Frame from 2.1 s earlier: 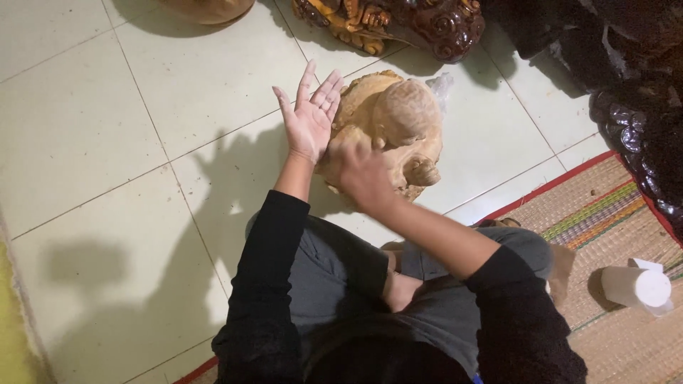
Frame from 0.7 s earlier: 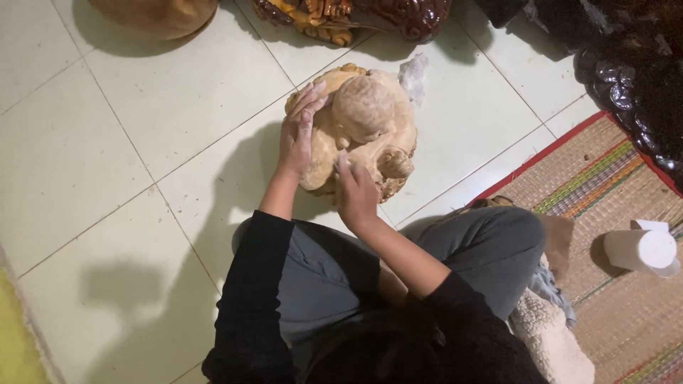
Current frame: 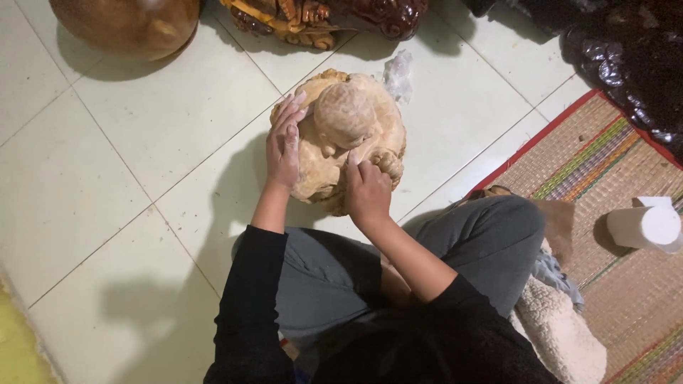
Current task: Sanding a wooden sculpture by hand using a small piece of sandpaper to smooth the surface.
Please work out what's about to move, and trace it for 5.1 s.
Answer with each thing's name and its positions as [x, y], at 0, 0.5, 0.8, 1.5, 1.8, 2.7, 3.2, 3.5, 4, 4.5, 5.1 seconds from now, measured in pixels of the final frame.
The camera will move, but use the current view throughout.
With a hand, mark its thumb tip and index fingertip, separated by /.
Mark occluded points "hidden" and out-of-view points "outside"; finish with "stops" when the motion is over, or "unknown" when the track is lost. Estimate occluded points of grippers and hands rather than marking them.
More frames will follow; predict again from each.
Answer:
pale carved wooden Buddha sculpture: [339, 140] [346, 136] [348, 136] [347, 139] [348, 140] [351, 138] [351, 139] [352, 139] [350, 134] [336, 138] [321, 146]
small folded piece of sandpaper: [353, 158] hidden hidden hidden hidden hidden hidden hidden [364, 157] [349, 184] [371, 191]
left hand: [294, 128]/[311, 111] [292, 119]/[310, 103] [288, 116]/[304, 97] [293, 120]/[306, 107] [295, 121]/[309, 108] [295, 122]/[311, 109] [292, 123]/[311, 112] [291, 121]/[311, 112] [290, 119]/[311, 116] [280, 120]/[302, 118] [292, 133]/[294, 119]
right hand: [352, 170]/[348, 154] [344, 165]/[349, 162] [339, 176]/[347, 174] [342, 172]/[347, 163] [350, 162]/[356, 160] [356, 161]/[358, 148] [351, 182]/[355, 163] [352, 171]/[357, 155] [366, 182]/[365, 151] [353, 206]/[347, 176] [373, 209]/[372, 185]

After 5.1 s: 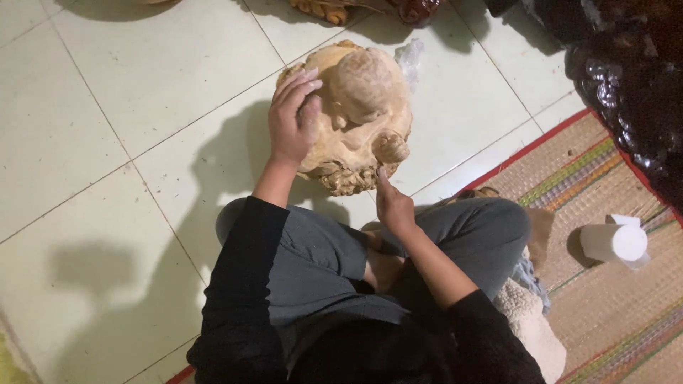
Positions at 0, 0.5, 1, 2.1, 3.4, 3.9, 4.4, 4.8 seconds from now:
pale carved wooden Buddha sculpture: [347, 117] [364, 116] [391, 105] [406, 109] [406, 106] [404, 110] [407, 109] [400, 105]
small folded piece of sandpaper: [381, 172] [375, 172] hidden [401, 159] [412, 156] [402, 138] [389, 150] [385, 161]
left hand: [320, 98]/[321, 85] [384, 103]/[383, 64] [388, 96]/[389, 58] [401, 96]/[386, 58] [402, 94]/[388, 56] [402, 99]/[384, 61] [404, 95]/[385, 57] [398, 93]/[383, 57]
right hand: [381, 191]/[383, 166] [374, 191]/[379, 168] [365, 208]/[355, 201] [406, 173]/[399, 164] [410, 166]/[412, 153] [395, 155]/[398, 143] [375, 167]/[378, 157] [387, 175]/[385, 160]

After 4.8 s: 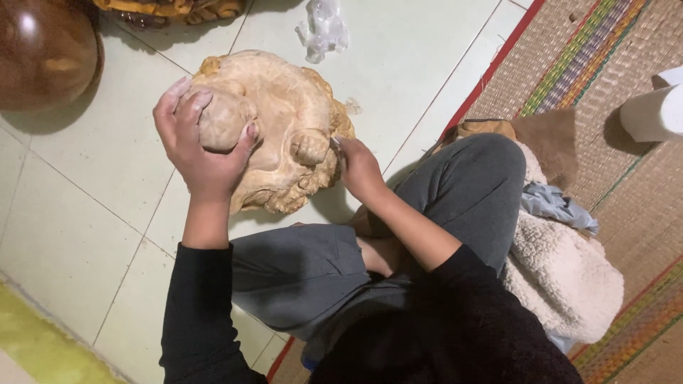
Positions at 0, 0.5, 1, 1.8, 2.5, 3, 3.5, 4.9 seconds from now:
pale carved wooden Buddha sculpture: [269, 129] [272, 129] [277, 128] [275, 133] [281, 94] stops
small folded piece of sandpaper: [336, 142] [339, 137] [337, 144] [350, 172] [334, 95] [332, 117] [326, 115] [311, 132]
left hand: [259, 118]/[211, 96] [262, 116]/[214, 94] [265, 120]/[217, 95] [263, 114]/[227, 87] [242, 36]/[195, 7] [243, 46]/[197, 11] [243, 44]/[192, 14] [246, 46]/[196, 17]
right hand: [344, 156]/[336, 140] [342, 147]/[334, 134] [344, 159]/[334, 148] [365, 178]/[355, 164] [340, 119]/[333, 93] [345, 137]/[335, 120] [331, 138]/[320, 114] [315, 154]/[310, 128]

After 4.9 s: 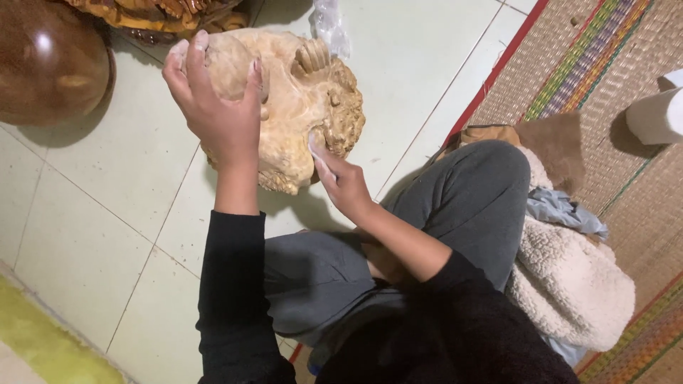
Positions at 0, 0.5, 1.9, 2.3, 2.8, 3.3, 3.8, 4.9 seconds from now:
pale carved wooden Buddha sculpture: [282, 107] [272, 111] [257, 115] [249, 115] [240, 129] [234, 139] stops
small folded piece of sandpaper: [315, 146] [314, 135] [318, 169] [320, 173] [323, 171] [319, 179] [315, 183] [326, 169]
left hand: [253, 64]/[207, 37] [249, 62]/[196, 41] [244, 66]/[183, 44] [241, 60]/[179, 44] [237, 66]/[170, 53] [234, 69]/[172, 56] [235, 71]/[175, 57] [239, 67]/[181, 53]
right hand: [318, 167]/[313, 143] [324, 146]/[315, 133] [319, 185]/[315, 159] [323, 189]/[316, 168] [334, 182]/[323, 169] [325, 186]/[318, 177] [318, 187]/[310, 181] [337, 181]/[325, 168]

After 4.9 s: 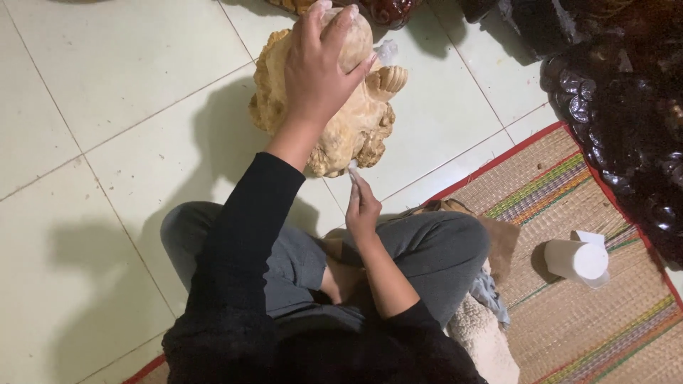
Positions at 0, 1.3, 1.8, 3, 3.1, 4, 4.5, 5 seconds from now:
pale carved wooden Buddha sculpture: [324, 94] [329, 93] [329, 92] [308, 93] [306, 94] [336, 93] [355, 93] [357, 98]
small folded piece of sandpaper: [353, 172] [352, 167] [351, 178] [354, 116] [355, 124] [361, 120] [357, 116] [357, 111]
left hand: [368, 51]/[355, 9] [365, 47]/[348, 6] [359, 29]/[344, 0] [356, 35]/[337, 0] [356, 36]/[336, 2] [371, 38]/[354, 6] [340, 31]/[355, 9] [353, 45]/[356, 12]
right hand: [355, 187]/[354, 170] [350, 185]/[351, 168] [348, 183]/[347, 166] [354, 140]/[354, 121] [353, 154]/[353, 127] [361, 147]/[360, 118] [359, 151]/[356, 117] [361, 144]/[351, 117]

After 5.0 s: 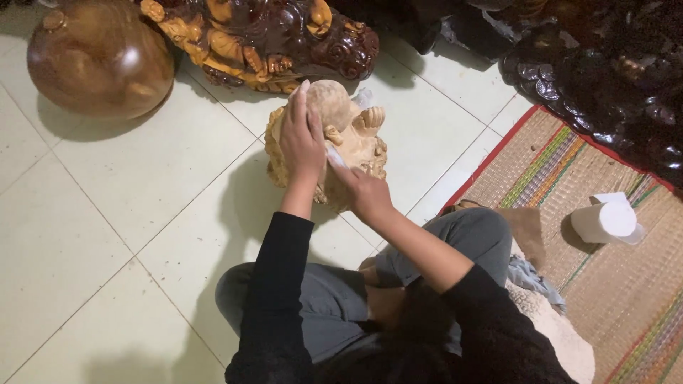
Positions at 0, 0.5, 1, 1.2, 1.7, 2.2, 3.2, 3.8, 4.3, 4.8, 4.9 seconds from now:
small folded piece of sandpaper: [334, 156] [385, 205] [359, 218] [335, 219] [302, 155] [293, 140] [359, 221] [347, 190] [354, 178] [347, 195] [361, 186]
left hand: [312, 106]/[308, 83] [372, 225]/[371, 220] [362, 227]/[355, 208] [328, 207]/[335, 197] [313, 146]/[310, 142] [303, 135]/[301, 134] [345, 214]/[344, 217] [338, 85]/[326, 87] [340, 85]/[334, 88] [341, 83]/[329, 85] [341, 89]/[331, 90]
right hand: [346, 182]/[330, 162] [389, 219]/[385, 201] [367, 240]/[357, 211] [367, 219]/[358, 209] [306, 79]/[315, 89] [313, 77]/[314, 81] [369, 222]/[377, 224] [352, 205]/[353, 183] [353, 195]/[361, 172] [340, 224]/[351, 194] [351, 210]/[362, 182]

